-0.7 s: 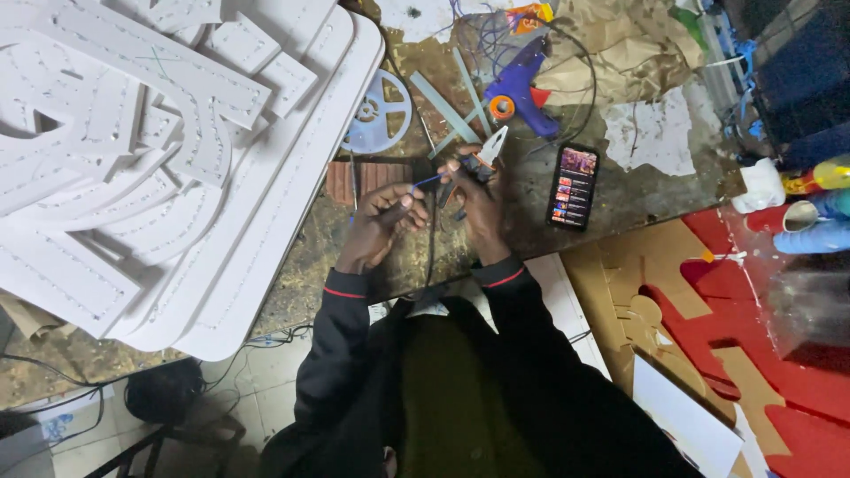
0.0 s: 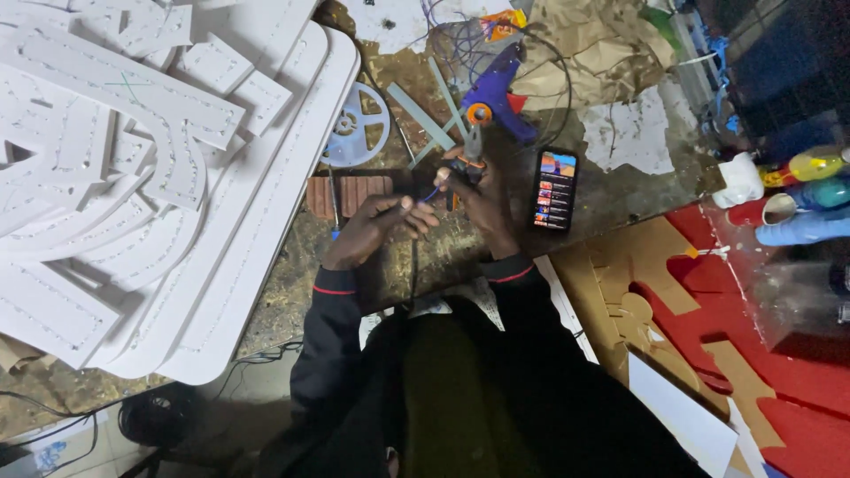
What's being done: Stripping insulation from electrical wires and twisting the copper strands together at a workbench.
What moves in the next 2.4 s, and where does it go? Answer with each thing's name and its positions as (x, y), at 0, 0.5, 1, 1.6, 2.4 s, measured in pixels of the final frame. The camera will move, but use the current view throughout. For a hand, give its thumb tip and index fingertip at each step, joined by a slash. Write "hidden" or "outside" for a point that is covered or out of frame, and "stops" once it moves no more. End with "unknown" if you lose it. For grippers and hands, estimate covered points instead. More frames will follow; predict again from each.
orange-handled pliers: (471, 154) (454, 163) (434, 177) stops
black cable with blue wire ends: (422, 207) (430, 214) (409, 193) (412, 189) (415, 185)
left hand: (415, 200)/(434, 213) (450, 205)/(452, 206) (376, 169)/(376, 170) (411, 175)/(405, 179) (405, 168)/(402, 166)
right hand: (439, 169)/(447, 155) (435, 178)/(436, 160) (414, 186)/(415, 164) (419, 184)/(421, 150) (409, 195)/(413, 178)

